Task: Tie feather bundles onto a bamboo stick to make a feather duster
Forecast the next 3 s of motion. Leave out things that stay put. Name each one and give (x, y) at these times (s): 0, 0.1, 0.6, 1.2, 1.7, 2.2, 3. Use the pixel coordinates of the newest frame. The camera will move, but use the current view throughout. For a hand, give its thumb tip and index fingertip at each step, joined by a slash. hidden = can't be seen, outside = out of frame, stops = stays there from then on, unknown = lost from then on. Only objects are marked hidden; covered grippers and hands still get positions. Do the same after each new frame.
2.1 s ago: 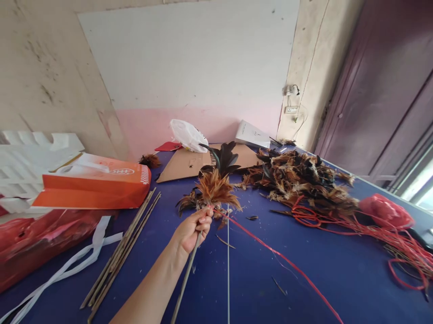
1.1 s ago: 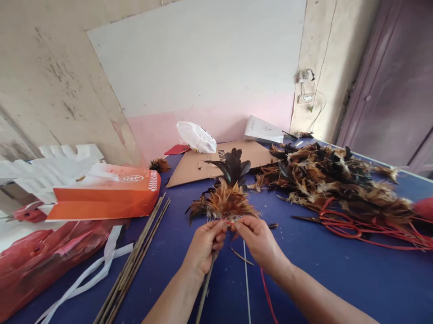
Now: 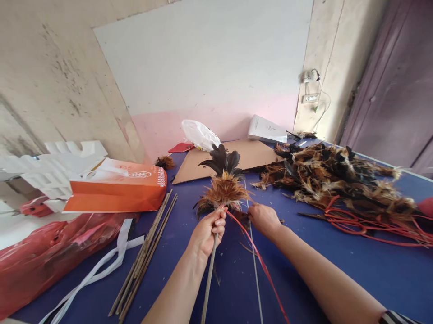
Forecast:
feather duster on bamboo stick: (223, 196) (223, 196) (224, 195) (231, 197) stops
red plastic string: (258, 257) (258, 256) (263, 269) (266, 274) (257, 275) (266, 275) (265, 273)
small brown feather bundle: hidden (247, 216) (232, 200) (238, 196) (240, 196) stops
left hand: (221, 211)/(223, 208) (221, 211)/(223, 208) (225, 211)/(228, 209) (230, 215)/(232, 211) (233, 213)/(235, 213) stops
right hand: (252, 214)/(251, 217) (256, 211)/(254, 215) (236, 212)/(238, 216) (237, 208)/(236, 214) (236, 212)/(238, 217) (236, 211)/(242, 216) (237, 210)/(243, 216)

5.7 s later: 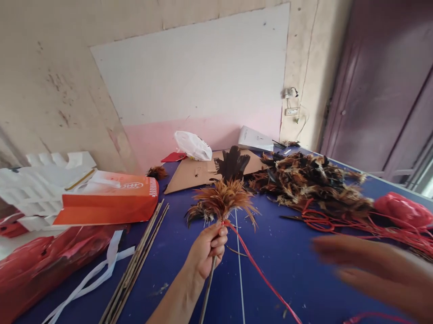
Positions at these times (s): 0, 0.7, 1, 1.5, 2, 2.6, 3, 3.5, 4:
feather duster on bamboo stick: (224, 206) (225, 213) (227, 216) (198, 207) (192, 207) (203, 209) (209, 211) stops
red plastic string: (260, 273) (230, 236) (230, 238) (241, 258) (233, 256) (241, 267) (243, 271) (246, 276) (244, 276)
left hand: (221, 223)/(224, 225) (227, 229)/(228, 234) (228, 232)/(230, 235) (196, 229)/(198, 223) (192, 229)/(194, 220) (200, 228)/(204, 228) (208, 228)/(210, 229) stops
right hand: (308, 258)/(298, 236) (235, 238)/(231, 249) (234, 240)/(234, 257) (237, 216)/(237, 221) (228, 215)/(228, 218) (218, 218)/(222, 225) (216, 223)/(216, 229) (216, 226)/(213, 232) (213, 224)/(214, 226)

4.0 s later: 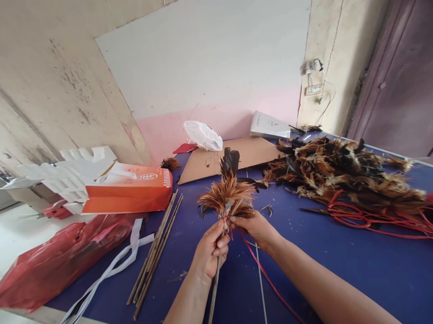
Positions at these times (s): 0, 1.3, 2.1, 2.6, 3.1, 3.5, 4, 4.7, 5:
feather duster on bamboo stick: (225, 202) (229, 204) (237, 207) (236, 207) (218, 222) (223, 210) (246, 209) (245, 201) (250, 204)
red plastic string: (265, 273) (273, 279) hidden hidden hidden (256, 256) (257, 251) (298, 286) (288, 294)
left hand: (225, 222)/(228, 222) (229, 222)/(232, 231) (229, 227)/(235, 224) (219, 228)/(228, 225) (207, 262)/(208, 279) (224, 235)/(226, 244) (245, 226)/(244, 239) (246, 220)/(246, 222) (249, 224)/(250, 223)
right hand: (228, 218)/(229, 219) (230, 220)/(234, 227) (233, 226)/(233, 231) (238, 235)/(239, 250) unknown

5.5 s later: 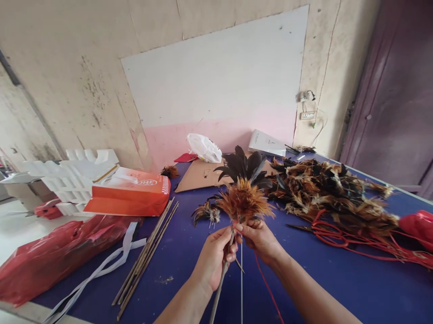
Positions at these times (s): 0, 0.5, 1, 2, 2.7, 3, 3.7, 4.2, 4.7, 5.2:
feather duster on bamboo stick: (241, 209) (239, 207) (236, 212) (193, 199) (198, 201) (208, 201) (214, 203) (210, 202) (193, 195) (193, 196)
red plastic string: (265, 283) (259, 273) (264, 273) (238, 252) (239, 252) (261, 296) (264, 297) (266, 298) (233, 253) (231, 250)
small brown feather bundle: hidden hidden hidden (215, 207) (233, 196) (217, 199) (217, 201) (213, 201) hidden hidden
left hand: (235, 226)/(239, 234) (232, 220)/(240, 228) (234, 226)/(235, 233) (197, 214)/(197, 215) (203, 215)/(203, 217) (216, 219)/(216, 219) (216, 220)/(219, 222) (213, 218)/(213, 221) (195, 214)/(193, 214) (197, 214)/(195, 213)
right hand: (237, 225)/(240, 237) (239, 222)/(243, 233) (232, 225)/(237, 236) (224, 212)/(225, 212) (236, 213)/(242, 218) (218, 213)/(221, 219) (216, 220)/(219, 226) (223, 218)/(223, 216) (222, 218)/(221, 220) (218, 222)/(217, 223)

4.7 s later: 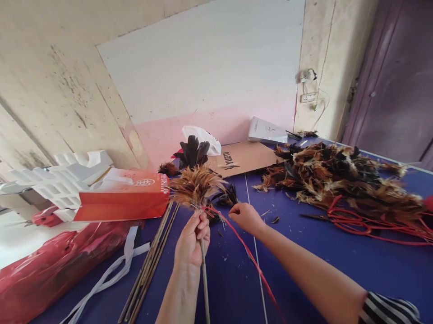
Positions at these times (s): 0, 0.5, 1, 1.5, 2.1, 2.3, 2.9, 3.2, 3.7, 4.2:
feather duster on bamboo stick: (197, 193) (197, 194) (214, 195) (222, 198) (228, 198) (231, 199) (230, 198) (229, 199) (228, 200) (231, 196)
red plastic string: (250, 256) (248, 251) (268, 266) (274, 276) (277, 276) (282, 273) (279, 278) (272, 283) (271, 286) (273, 292)
brown and black feather bundle: (214, 214) (218, 214) (243, 195) (233, 197) (242, 202) (246, 202) (246, 203) (246, 205) (243, 204) (238, 204)
left hand: (201, 215)/(200, 215) (204, 214)/(202, 214) (216, 215)/(216, 216) (226, 218)/(226, 219) (229, 218)/(231, 223) (230, 219)/(234, 224) (231, 220)/(233, 224) (231, 218)/(233, 225) (228, 218)/(234, 227) (232, 217)/(234, 216)
right hand: (232, 215)/(230, 217) (226, 219)/(226, 220) (240, 209)/(235, 204) (231, 216)/(228, 216) (235, 219)/(243, 223) (236, 222)/(243, 224) (237, 220)/(244, 219) (236, 217)/(245, 220) (238, 220)/(249, 225) (235, 223)/(239, 233)

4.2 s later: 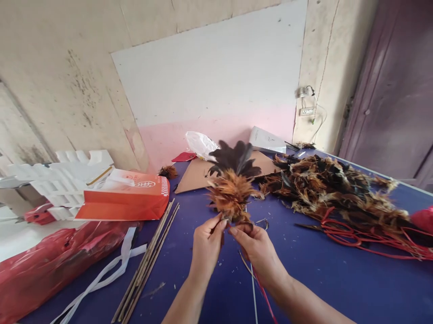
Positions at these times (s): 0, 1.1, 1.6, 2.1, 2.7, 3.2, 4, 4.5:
feather duster on bamboo stick: (229, 202) outside (204, 204) (263, 218) (255, 212) (256, 216) (258, 215) (243, 206)
red plastic string: (264, 293) (263, 274) (306, 289) (356, 306) (255, 234) (258, 236) (261, 234) (257, 234)
left hand: (229, 221)/(231, 221) outside (202, 226)/(202, 230) (261, 239)/(261, 247) (256, 226)/(253, 235) (257, 232)/(256, 245) (261, 233)/(258, 243) (243, 225)/(243, 234)
right hand: (232, 227)/(235, 236) (281, 251)/(282, 258) unknown

